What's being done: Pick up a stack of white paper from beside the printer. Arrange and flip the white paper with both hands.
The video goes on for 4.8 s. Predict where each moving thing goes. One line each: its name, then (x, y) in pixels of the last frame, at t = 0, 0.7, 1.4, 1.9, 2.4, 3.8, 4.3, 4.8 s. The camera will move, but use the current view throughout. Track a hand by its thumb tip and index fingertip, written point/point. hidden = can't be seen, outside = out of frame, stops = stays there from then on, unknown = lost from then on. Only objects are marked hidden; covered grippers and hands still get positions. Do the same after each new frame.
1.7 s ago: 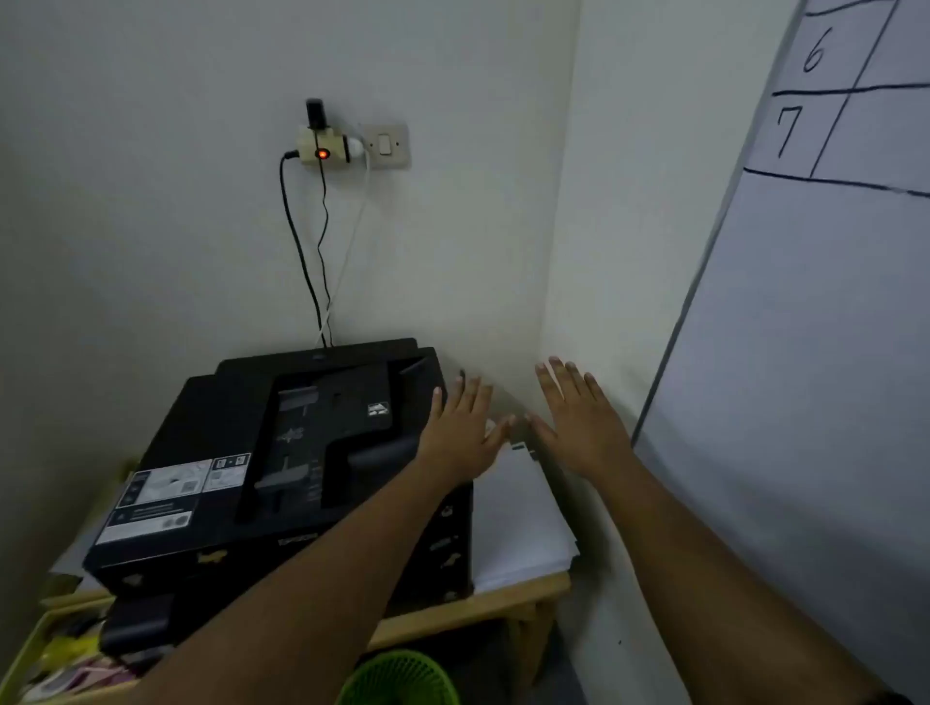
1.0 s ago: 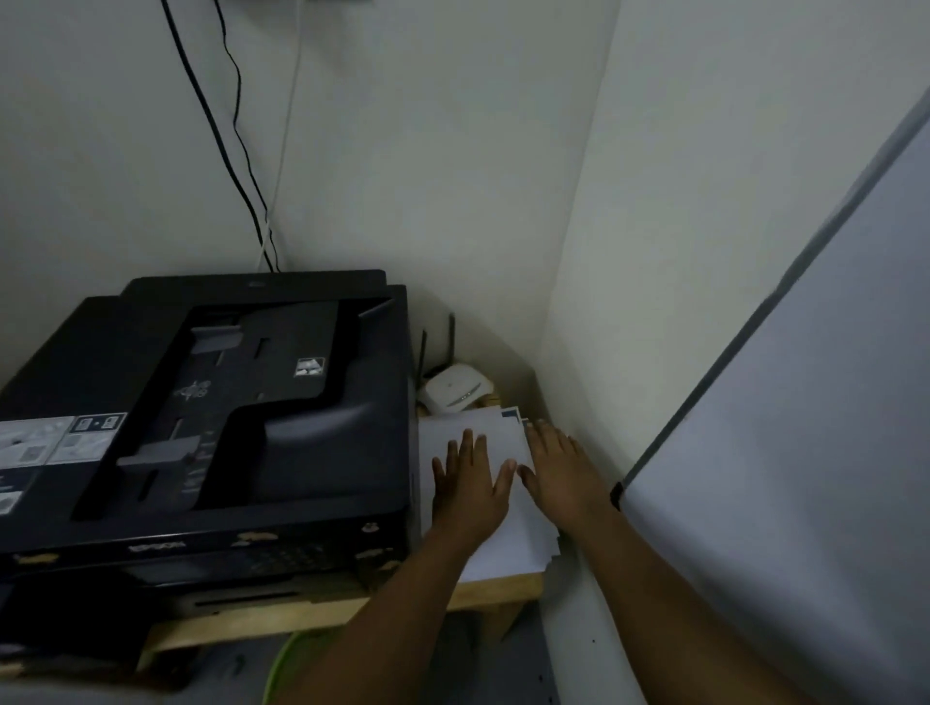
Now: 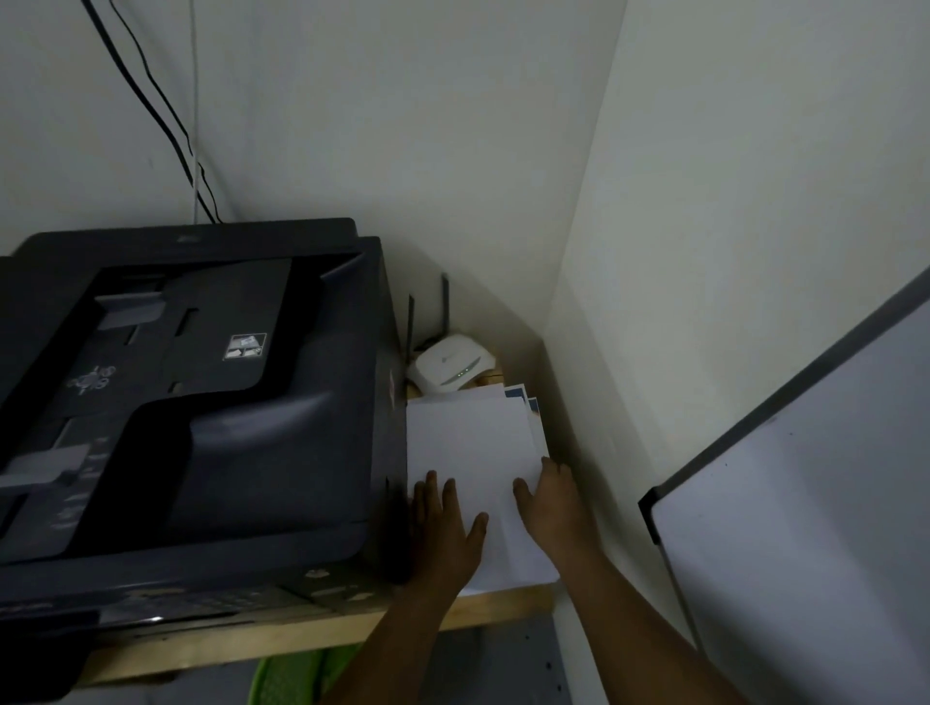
stack of white paper: (478, 483) (478, 483) (477, 483) (476, 482) (477, 472) (78, 107) outside outside
left hand: (483, 510)/(448, 473) (482, 509)/(442, 471) (482, 509)/(443, 471) (480, 506)/(442, 470) (479, 486)/(438, 465) outside outside outside
right hand: (518, 476)/(537, 467) (513, 478)/(534, 471) (525, 476)/(535, 481) (510, 467)/(533, 460) (507, 466)/(514, 451) (128, 51)/(167, 14) outside outside

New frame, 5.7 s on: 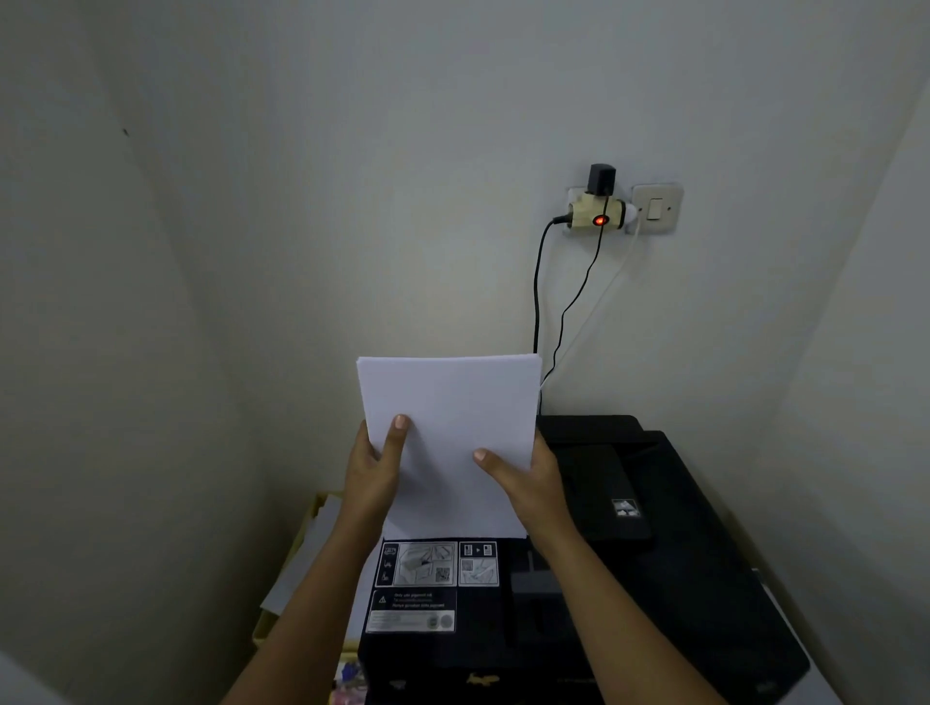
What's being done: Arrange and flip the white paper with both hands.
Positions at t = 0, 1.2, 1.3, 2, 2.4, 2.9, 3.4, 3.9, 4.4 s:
stack of white paper: (450, 448) (446, 443) (442, 440) (428, 432) (446, 441) (448, 474) (445, 479) (441, 468) (441, 469)
left hand: (399, 415)/(388, 406) (427, 448)/(416, 432) (423, 448)/(413, 430) (414, 442)/(404, 427) (359, 420)/(346, 384) (380, 450)/(381, 442) (376, 456)/(376, 446) (373, 445)/(367, 431) (377, 440)/(369, 423)
right hand: (481, 451)/(498, 420) (480, 452)/(490, 426) (478, 452)/(487, 426) (473, 450)/(477, 424) (485, 432)/(475, 406) (483, 450)/(488, 437) (513, 447)/(525, 429) (506, 446)/(512, 425) (525, 430)/(528, 424)

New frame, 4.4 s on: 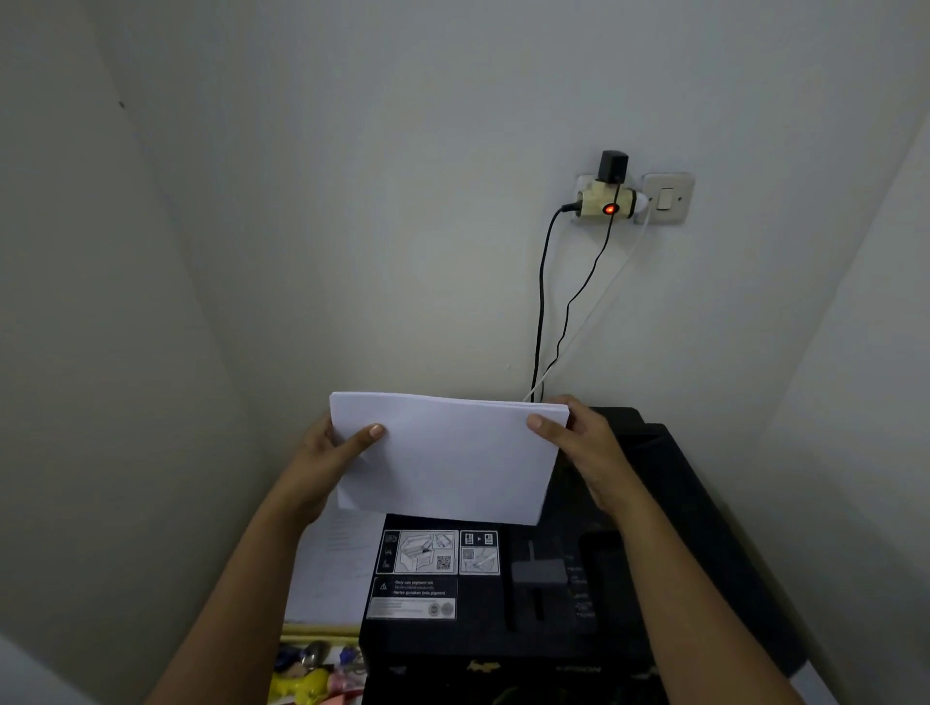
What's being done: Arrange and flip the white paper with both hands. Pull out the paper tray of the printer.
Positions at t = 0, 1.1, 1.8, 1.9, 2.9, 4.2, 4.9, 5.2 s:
stack of white paper: (445, 458) (547, 441) (675, 546) (698, 582) outside outside outside outside
left hand: (380, 428)/(371, 410) (464, 402)/(451, 387) (621, 521)/(602, 511) (639, 552)/(621, 541) outside outside outside outside
right hand: (530, 420)/(533, 415) (595, 414)/(586, 403) (752, 534)/(744, 517) (778, 567)/(771, 551) outside outside outside outside

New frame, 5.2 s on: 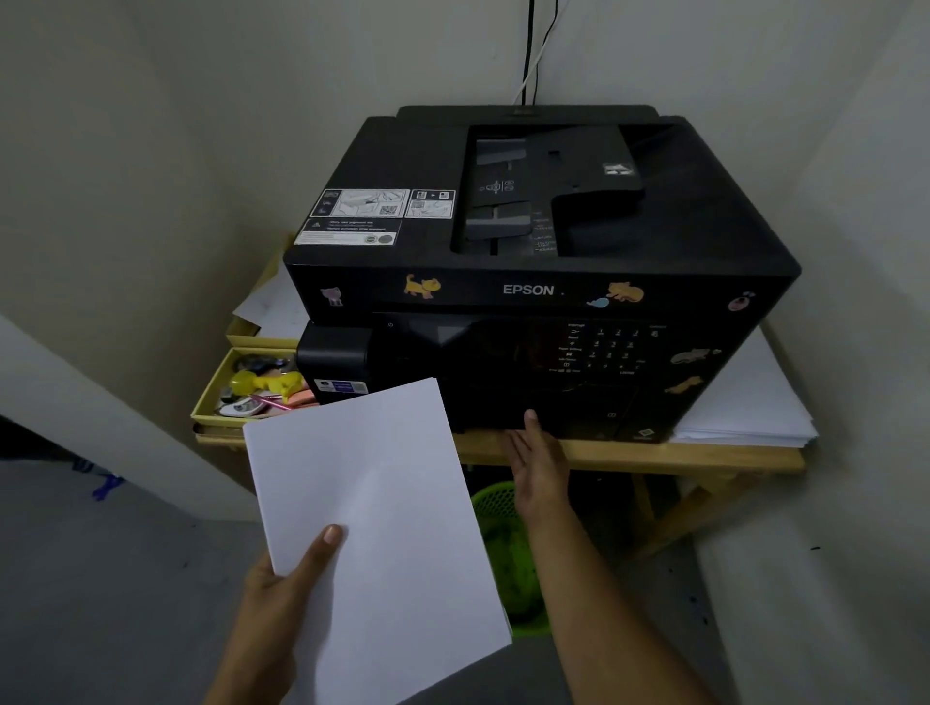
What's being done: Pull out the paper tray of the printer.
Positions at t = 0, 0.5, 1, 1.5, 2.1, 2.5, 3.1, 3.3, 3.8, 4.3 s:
stack of white paper: (376, 541) (385, 546) (373, 531) (371, 529) (372, 525) (380, 538) (385, 558) (382, 565) (383, 578) (384, 573)
black printer paper tray: (520, 419) (519, 418) (519, 419) (518, 418) (511, 429) (516, 449) (524, 482) (527, 496) (531, 513) (539, 523)
left hand: (334, 528)/(325, 520) (343, 537)/(337, 529) (333, 518)/(327, 515) (332, 517)/(327, 512) (334, 511)/(332, 510) (337, 521)/(334, 521) (343, 534)/(337, 535) (342, 538)/(337, 542) stops
right hand: (524, 416)/(524, 422) (522, 416)/(527, 424) (525, 417)/(524, 424) (524, 418)/(523, 426) (522, 434)/(527, 444) (523, 463)/(526, 475) (525, 506)/(518, 504) (524, 513)/(520, 513) (522, 542)/(527, 533) (525, 556)/(531, 543)

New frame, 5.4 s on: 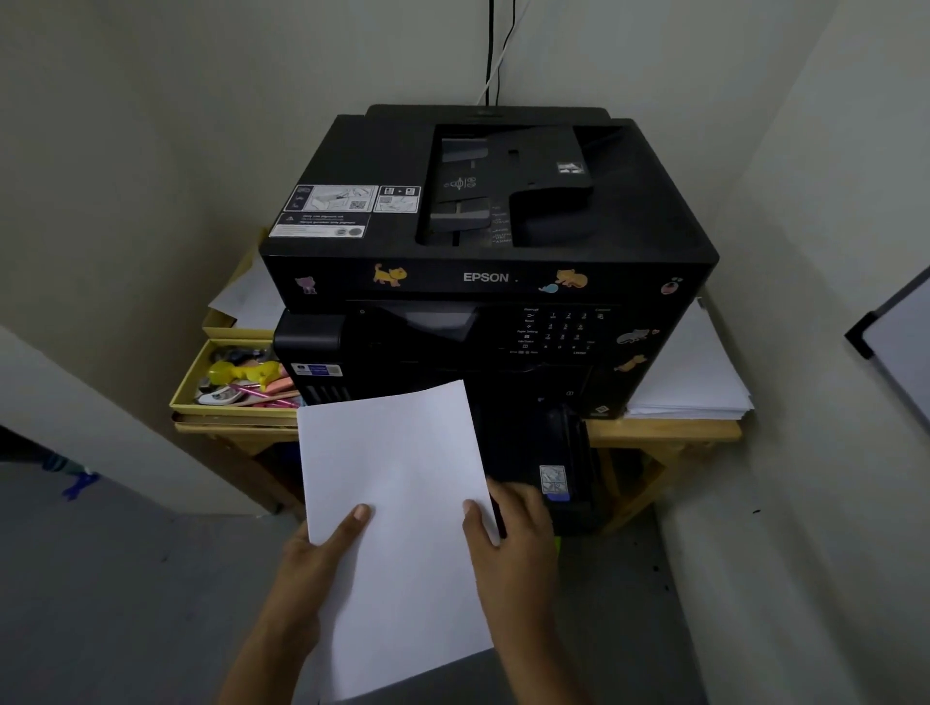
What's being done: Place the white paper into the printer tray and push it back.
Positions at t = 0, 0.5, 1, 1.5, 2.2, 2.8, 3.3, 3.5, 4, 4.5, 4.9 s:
stack of white paper: (398, 535) (408, 536) (412, 529) (433, 525) (448, 520) (473, 523) (480, 522) (496, 522) (498, 527) (496, 505) (491, 482)
stack of white paper: hidden hidden hidden hidden hidden (368, 542) (374, 554) (377, 556) (358, 562) (337, 554) (326, 553)
left hand: (367, 507)/(356, 499) (372, 511)/(364, 500) (376, 503)/(366, 497) (392, 507)/(386, 495) (346, 493)/(383, 498) (354, 496)/(385, 507) (369, 499)/(376, 510) (350, 502)/(358, 516) (302, 514)/(316, 526) (288, 504)/(295, 517) (277, 503)/(284, 512)
right hand: (470, 503)/(487, 483) (465, 499)/(486, 474) (460, 497)/(469, 485) (486, 490)/(490, 494) (505, 491)/(500, 480) (526, 492)/(524, 478) (535, 490)/(538, 471) (552, 494)/(550, 476) (549, 499)/(546, 483) (543, 483)/(539, 467) (535, 467)/(530, 455)

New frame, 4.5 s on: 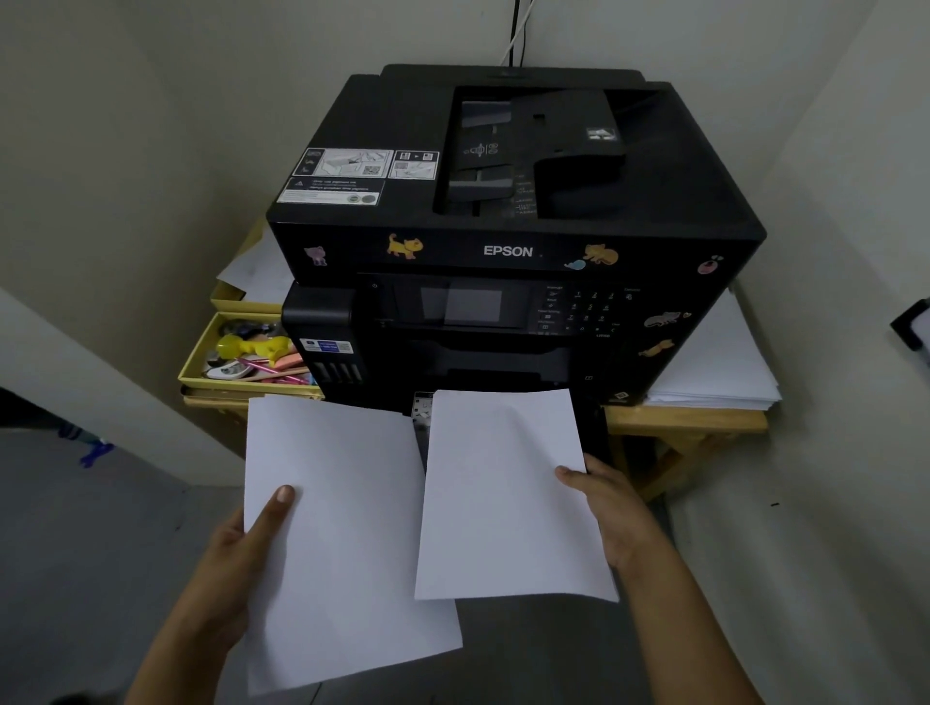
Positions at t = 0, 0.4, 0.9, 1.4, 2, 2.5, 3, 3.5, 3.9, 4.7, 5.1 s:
stack of white paper: (509, 491) (504, 467) (504, 457) (505, 455) (527, 444) (519, 408) (521, 409) (523, 404) (522, 397) (538, 423) (536, 420)
stack of white paper: (346, 536) (335, 535) (328, 531) (354, 518) (434, 532) (458, 539) (449, 530) (439, 520) (450, 501) (458, 482) (459, 484)
left hand: (296, 484)/(303, 497) (284, 482)/(293, 491) (282, 478)/(293, 488) (291, 478)/(319, 476) (393, 478)/(397, 492) (417, 483)/(425, 494) (413, 467)/(419, 485) (404, 462)/(410, 483) (417, 445)/(419, 465) (421, 430)/(417, 445) (418, 433)/(416, 449)
right hand: (559, 470)/(555, 453) (551, 454)/(546, 441) (544, 434)/(541, 423) (543, 435)/(540, 425) (541, 435)/(541, 423) (542, 431)/(540, 418) (536, 439)/(533, 435) (538, 434)/(534, 428) (532, 407)/(536, 404) (552, 427)/(554, 415) (565, 421)/(554, 417)

